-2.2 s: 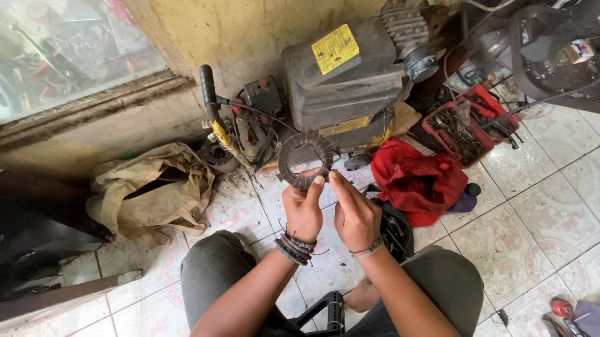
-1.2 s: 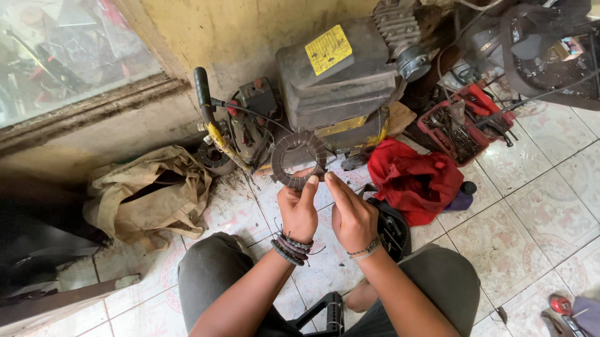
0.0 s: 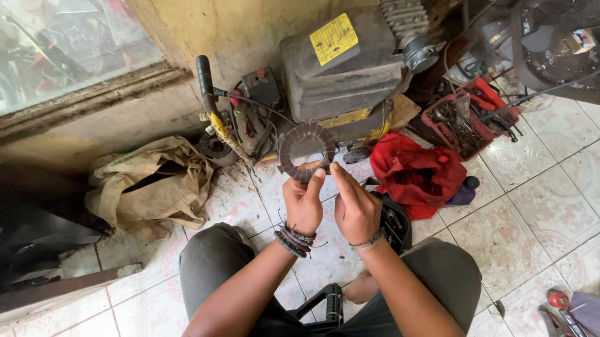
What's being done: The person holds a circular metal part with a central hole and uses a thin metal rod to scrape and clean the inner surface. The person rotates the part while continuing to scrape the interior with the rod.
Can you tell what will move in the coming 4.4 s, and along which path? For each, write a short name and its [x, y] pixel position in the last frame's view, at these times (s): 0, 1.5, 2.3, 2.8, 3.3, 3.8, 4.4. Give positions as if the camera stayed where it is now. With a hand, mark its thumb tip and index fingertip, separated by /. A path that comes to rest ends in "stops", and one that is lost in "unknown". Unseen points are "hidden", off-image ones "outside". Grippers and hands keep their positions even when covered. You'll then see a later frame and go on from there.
dark ring-shaped clutch plate: [307, 153] [302, 155] [303, 152] [296, 144] [316, 152] stops
thin metal blade: [324, 154] [319, 156] [334, 165] [374, 151] [343, 163] [351, 156] [340, 162]
left hand: [322, 170]/[327, 163] [318, 173]/[321, 164] [319, 171]/[323, 163] [311, 165]/[317, 157] [319, 169]/[326, 161] stops
right hand: [343, 183]/[329, 164] [339, 184]/[325, 167] [351, 189]/[344, 169] [373, 182]/[380, 155] [358, 185]/[343, 167] [365, 188]/[360, 169] [362, 191]/[349, 170]

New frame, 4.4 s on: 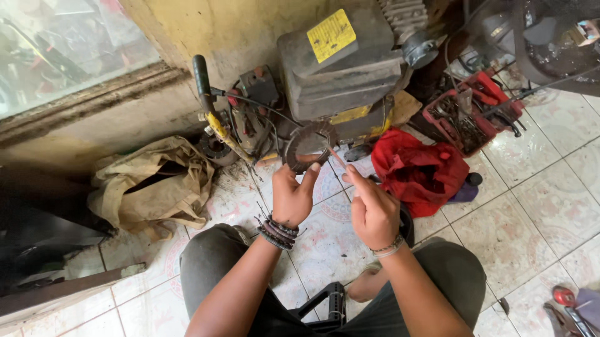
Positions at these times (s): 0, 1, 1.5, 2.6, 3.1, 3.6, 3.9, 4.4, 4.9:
dark ring-shaped clutch plate: [311, 147] [290, 143] [293, 146] [302, 155] [303, 155] [292, 148] [292, 149] [301, 156] [295, 152]
thin metal blade: [338, 158] [324, 160] [321, 157] stops
left hand: [316, 161]/[322, 153] [307, 160]/[312, 154] [310, 162]/[314, 156] [319, 169]/[323, 161] [320, 170]/[324, 162] [309, 164]/[314, 156] [308, 165]/[314, 157] [318, 172]/[321, 165] [312, 166]/[316, 158]
right hand: [361, 188]/[347, 166] [346, 193]/[329, 170] [345, 190]/[328, 169] [342, 183]/[325, 164] [343, 184]/[326, 164] [343, 188]/[326, 168] [339, 187]/[323, 168] stops

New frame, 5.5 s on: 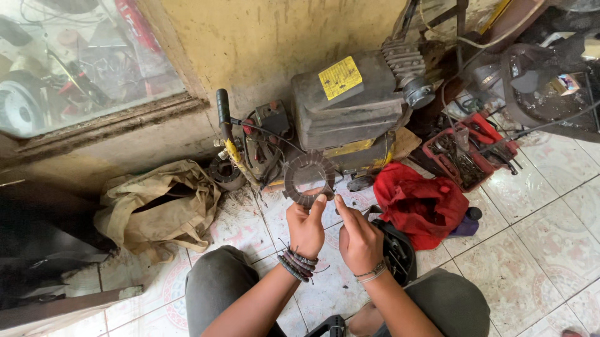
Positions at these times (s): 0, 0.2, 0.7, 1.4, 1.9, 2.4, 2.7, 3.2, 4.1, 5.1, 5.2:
dark ring-shaped clutch plate: [309, 180] [314, 182] [299, 177] [307, 180] [303, 170] [325, 179] [324, 178] [313, 174] [318, 182] [311, 180] [306, 178]
thin metal blade: [328, 184] [330, 183] [329, 188] [325, 183] [374, 181] [355, 198] [354, 195] [340, 182] [334, 183] [331, 185] [332, 188]
right hand: [350, 214]/[334, 194] [349, 212]/[334, 193] [345, 214]/[331, 195] [343, 209]/[329, 191] [374, 211]/[379, 187] [367, 217]/[362, 199] [365, 214]/[355, 199] [357, 219]/[349, 194] [357, 218]/[342, 194] [353, 214]/[338, 194] [353, 218]/[336, 198]

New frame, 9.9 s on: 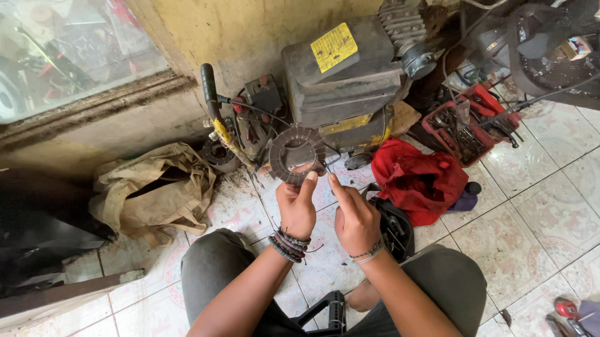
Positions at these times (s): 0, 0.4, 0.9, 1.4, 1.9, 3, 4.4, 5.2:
dark ring-shaped clutch plate: [297, 156] [300, 159] [305, 159] [300, 157] [280, 139] [301, 147] [308, 157] [304, 158]
thin metal blade: [325, 165] [325, 164] [327, 163] [327, 165] [343, 163] [345, 158] [325, 160] [327, 164]
left hand: [314, 170]/[318, 162] [316, 174]/[318, 165] [320, 178]/[324, 168] [317, 174]/[323, 167] [297, 157]/[301, 148] [316, 167]/[322, 159] [324, 174]/[327, 166] [321, 174]/[327, 167]
right hand: [347, 194]/[329, 174] [348, 194]/[329, 174] [348, 193]/[331, 173] [349, 192]/[333, 173] [363, 199]/[353, 176] [362, 192]/[356, 170] [348, 194]/[334, 173] [351, 197]/[337, 176]

